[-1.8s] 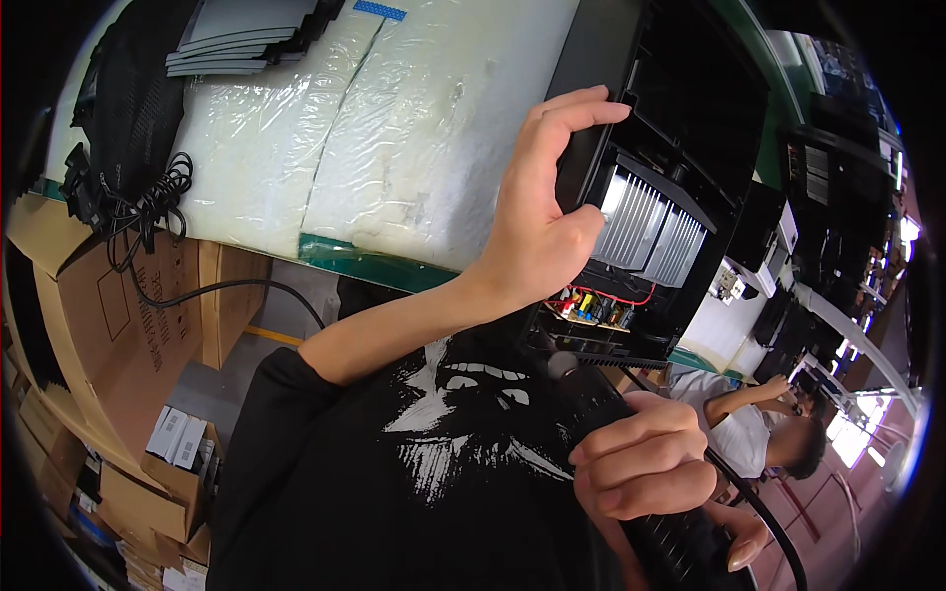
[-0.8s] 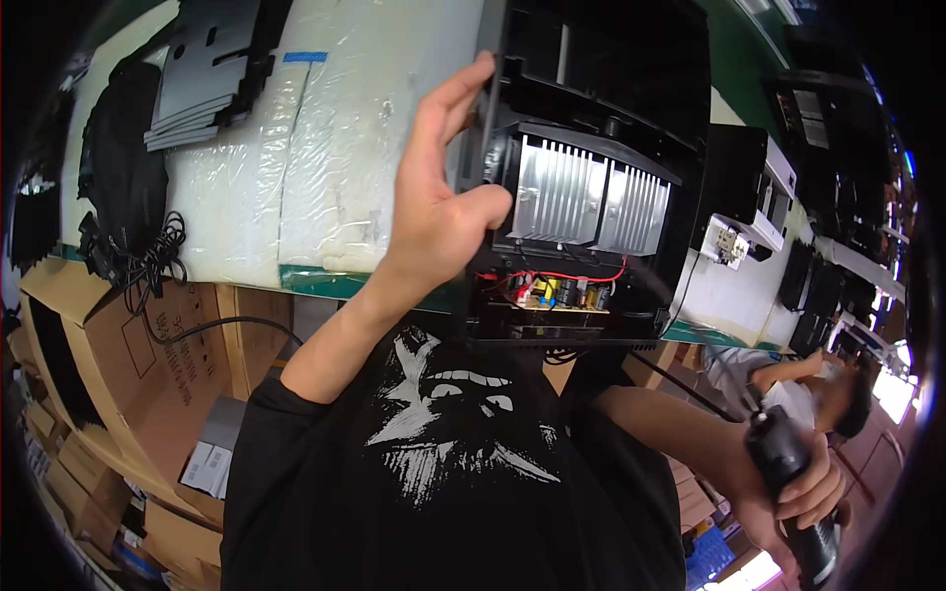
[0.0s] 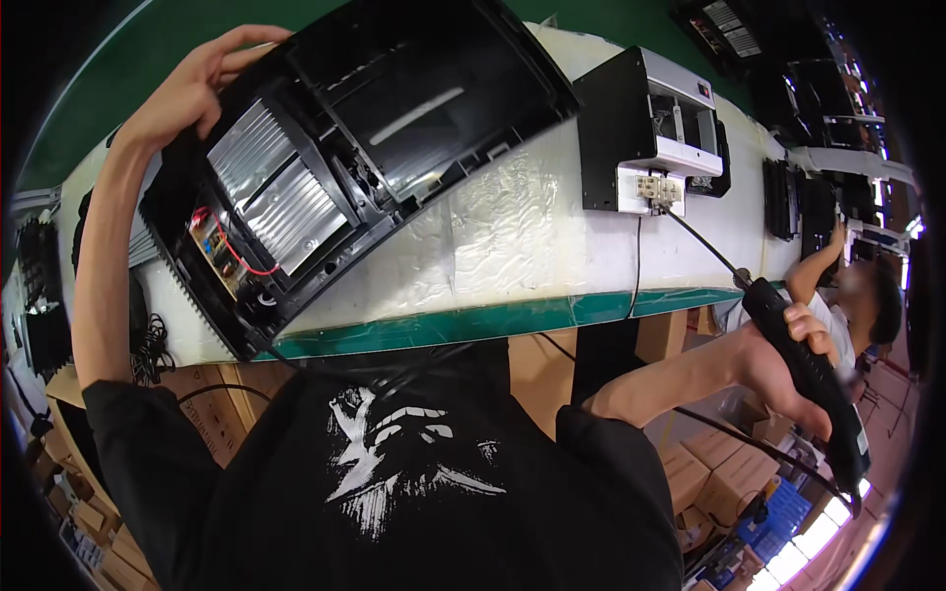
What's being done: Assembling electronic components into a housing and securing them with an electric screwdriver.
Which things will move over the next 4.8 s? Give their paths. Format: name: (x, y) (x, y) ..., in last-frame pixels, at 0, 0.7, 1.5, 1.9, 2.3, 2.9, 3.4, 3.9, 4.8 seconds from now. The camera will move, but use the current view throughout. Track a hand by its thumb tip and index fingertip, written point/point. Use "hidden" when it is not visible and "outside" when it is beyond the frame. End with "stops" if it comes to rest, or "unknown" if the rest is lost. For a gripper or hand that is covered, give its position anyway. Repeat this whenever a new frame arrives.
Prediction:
black plastic appliance housing with heat sinks: (355, 163) (395, 238) (358, 243) (358, 239) (365, 250) (372, 251) (375, 250) (370, 246) (372, 226)
black corded electric screwdriver: (798, 362) (792, 111) (883, 383) (859, 355) (768, 339) (587, 222) (579, 218) (601, 269) (792, 324)
left hand: (203, 125)/(285, 39) (480, 155)/(551, 163) (308, 371)/(248, 261) (307, 371)/(246, 264) (305, 375)/(249, 279) (300, 383)/(245, 286) (300, 380)/(247, 286) (300, 381)/(248, 282) (302, 369)/(247, 266)
right hand: (810, 452)/(819, 343) (826, 89)/(790, 79) unknown

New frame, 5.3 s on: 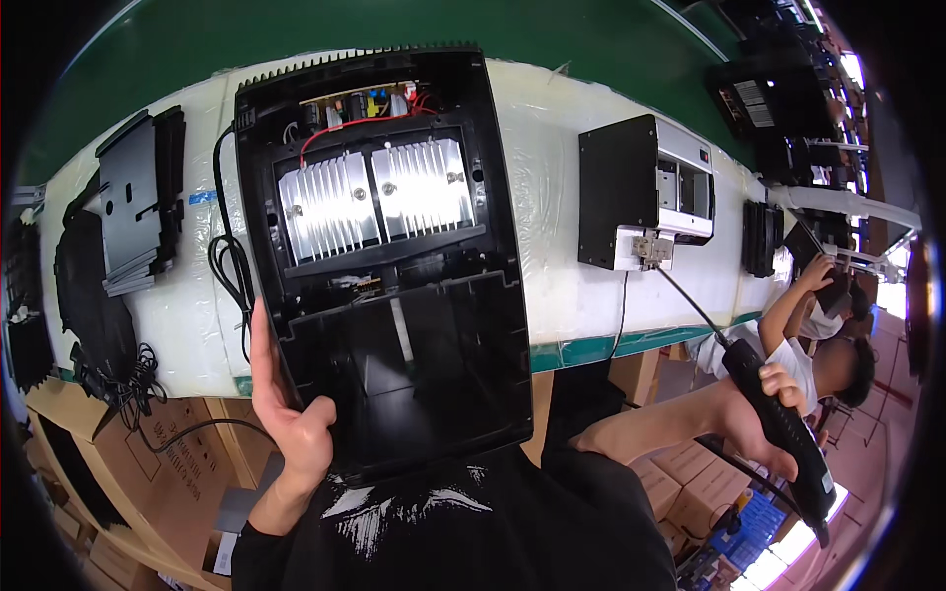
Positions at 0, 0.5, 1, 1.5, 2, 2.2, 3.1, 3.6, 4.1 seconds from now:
black plastic appliance housing with heat sinks: (392, 269) (436, 248) (438, 255) (437, 279) (425, 269) (423, 268) (406, 262) (394, 255) (384, 267)
black corded electric screwdriver: (772, 414) (815, 260) (836, 306) (837, 318) (838, 332) (756, 347) (312, 358) (350, 380) (327, 402)
left hand: (321, 406)/(261, 299) (346, 366)/(312, 238) (354, 353)/(325, 237) (368, 379)/(347, 263) (363, 383)/(337, 273) (367, 382)/(347, 271) (367, 381)/(344, 271) (373, 375)/(354, 270) (373, 372)/(348, 267)
right hand: (779, 487)/(795, 400) (854, 281)/(818, 232) (891, 357)/(864, 269) unknown

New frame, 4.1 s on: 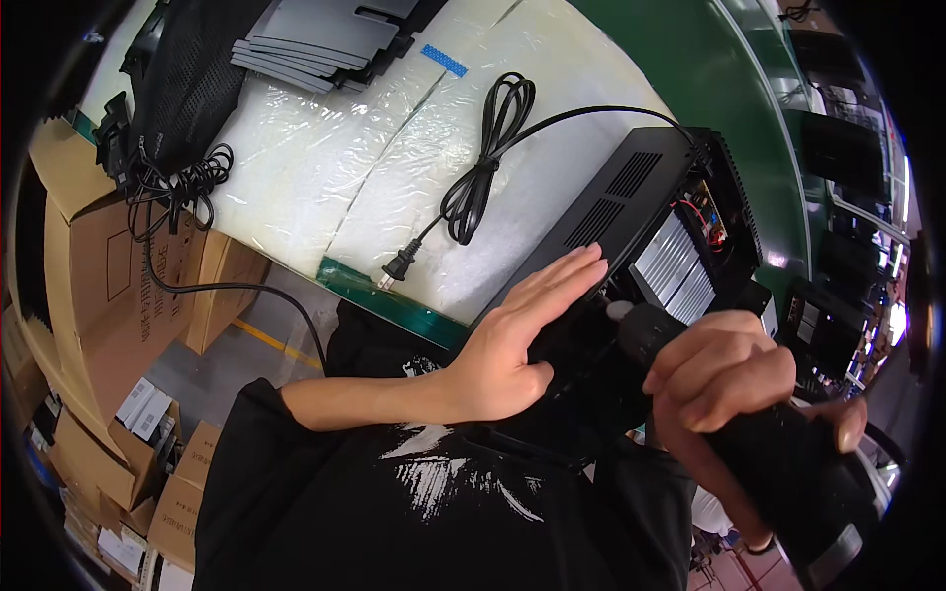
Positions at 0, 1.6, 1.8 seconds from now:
black plastic appliance housing with heat sinks: (628, 288) (674, 290) (678, 297)
black corded electric screwdriver: (732, 414) (801, 392) (783, 430)
left hand: (531, 352)/(602, 266) (583, 305)/(652, 212) (585, 307)/(658, 223)
right hand: (793, 537)/(869, 383) (833, 396)/(818, 375) (807, 446)/(799, 417)

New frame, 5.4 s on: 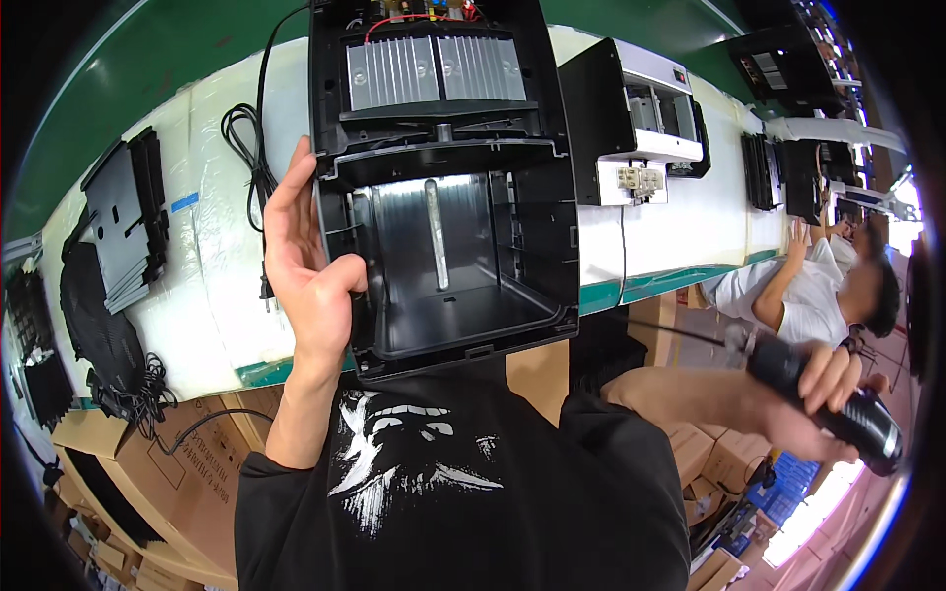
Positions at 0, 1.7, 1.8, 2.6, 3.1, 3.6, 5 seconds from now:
black corded electric screwdriver: (820, 396) hidden (786, 531) (692, 518) (555, 506) (577, 485) (534, 493)
left hand: (349, 267)/(313, 153) (399, 253)/(397, 179) (405, 250)/(405, 184) stops

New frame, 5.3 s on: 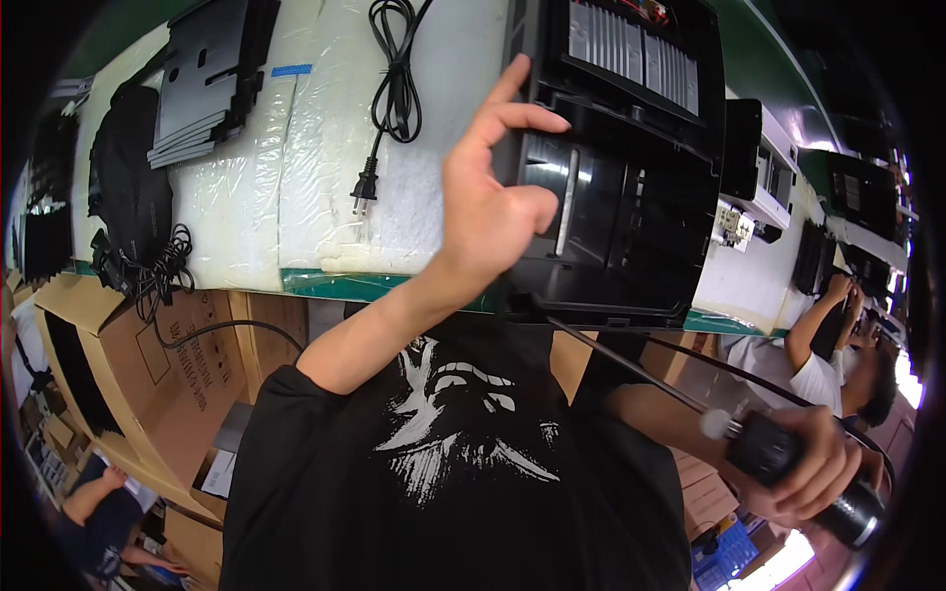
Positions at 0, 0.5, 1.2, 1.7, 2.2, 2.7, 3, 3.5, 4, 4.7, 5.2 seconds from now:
black plastic appliance housing with heat sinks: (621, 148) (603, 145) (618, 149) (590, 148) (603, 152) stops
black corded electric screwdriver: (798, 473) (780, 380) (777, 498) (770, 514) (667, 480) (665, 476) (663, 474) (658, 472) (661, 471) (665, 472) (653, 469)
left hand: (542, 197)/(568, 135) (507, 191)/(535, 111) (525, 190)/(546, 110) (515, 193)/(535, 143) (529, 198)/(551, 146) stops
right hand: (798, 537)/(807, 506) (815, 402)/(813, 356) (801, 555)/(800, 545) unknown

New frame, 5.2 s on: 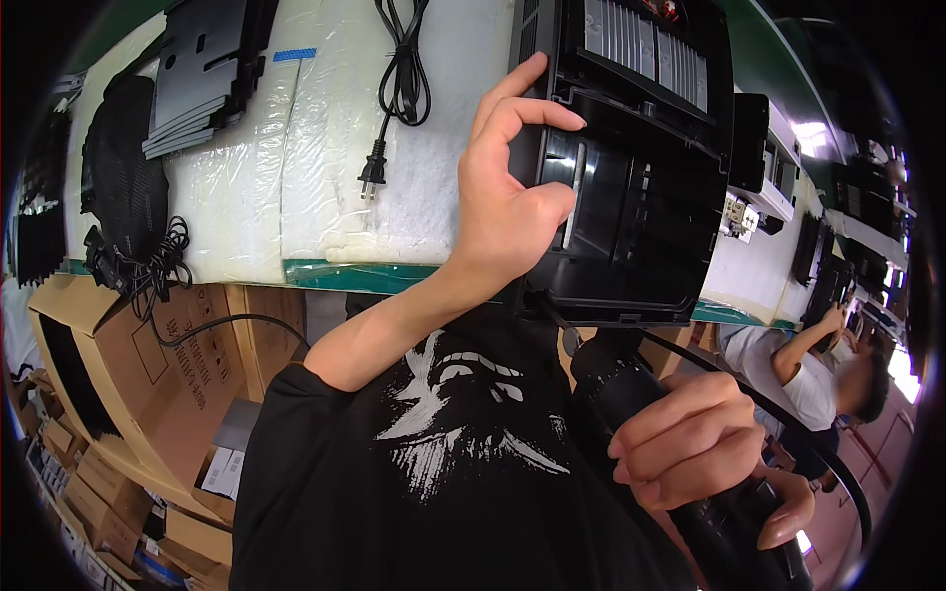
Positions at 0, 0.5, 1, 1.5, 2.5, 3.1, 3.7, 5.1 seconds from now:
black plastic appliance housing with heat sinks: (624, 142) (627, 140) (633, 142) (635, 143) (630, 140) (625, 145) (622, 143) (598, 124)
black corded electric screwdriver: (680, 458) (664, 470) (684, 465) (673, 462) (664, 456) (810, 468) (762, 342) (750, 270)
left hand: (547, 184)/(572, 132) (557, 189)/(579, 139) (560, 188)/(583, 138) (560, 190)/(583, 140) (560, 189)/(581, 137) (550, 194)/(569, 140) (535, 189)/(552, 115) (373, 65)/(376, 12)
right hand: (769, 532)/(656, 500) (735, 566)/(633, 539) (640, 513)/(646, 489) (627, 519)/(630, 505) (706, 548)/(710, 525) (822, 534)/(855, 493) (809, 351)/(790, 321) (702, 273)/(668, 230)

